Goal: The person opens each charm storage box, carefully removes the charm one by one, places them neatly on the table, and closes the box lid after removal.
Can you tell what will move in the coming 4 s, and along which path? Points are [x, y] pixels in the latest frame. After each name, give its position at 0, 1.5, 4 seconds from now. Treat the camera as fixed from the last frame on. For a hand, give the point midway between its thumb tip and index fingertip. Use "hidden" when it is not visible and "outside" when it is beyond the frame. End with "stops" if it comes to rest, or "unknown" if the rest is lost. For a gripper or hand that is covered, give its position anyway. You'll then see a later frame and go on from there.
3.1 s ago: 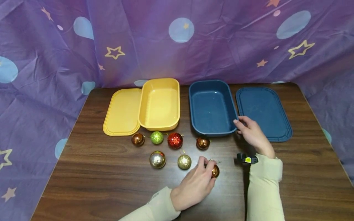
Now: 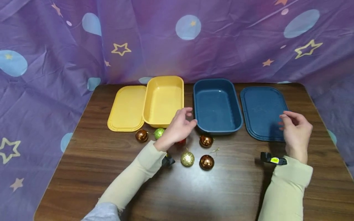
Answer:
blue box lid: [265, 113] [268, 113] [279, 101]
right hand: [285, 114] [298, 136] [297, 114]

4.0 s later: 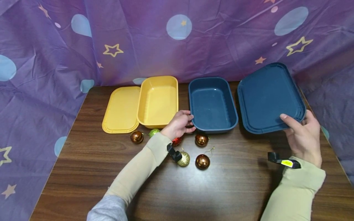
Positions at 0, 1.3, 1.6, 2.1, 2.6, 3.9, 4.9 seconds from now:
blue box lid: [271, 98] [246, 95] [238, 96] [221, 101] [217, 103] [214, 104] [213, 103]
right hand: [289, 111] [259, 114] [246, 115] [217, 120] [208, 125] [203, 126] [203, 125]

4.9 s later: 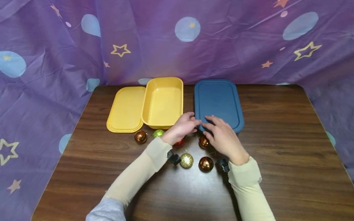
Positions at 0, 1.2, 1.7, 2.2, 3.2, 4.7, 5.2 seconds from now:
yellow box lid: [127, 109] [127, 109] [127, 109] [127, 109] [121, 106] [130, 90] [140, 88]
left hand: [201, 116] [113, 115] [113, 124] [114, 125] [110, 110] [128, 98] [145, 96]
right hand: [208, 127] [190, 113] [185, 117] stops

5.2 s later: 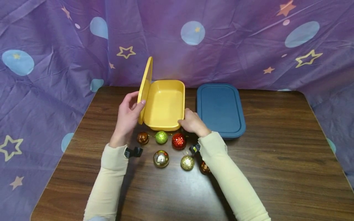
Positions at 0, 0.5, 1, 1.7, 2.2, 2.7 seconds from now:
yellow box lid: [145, 90] [156, 91] [162, 99] [164, 101] stops
left hand: [149, 97] [166, 101] [182, 109] [186, 114] [185, 121] [185, 122]

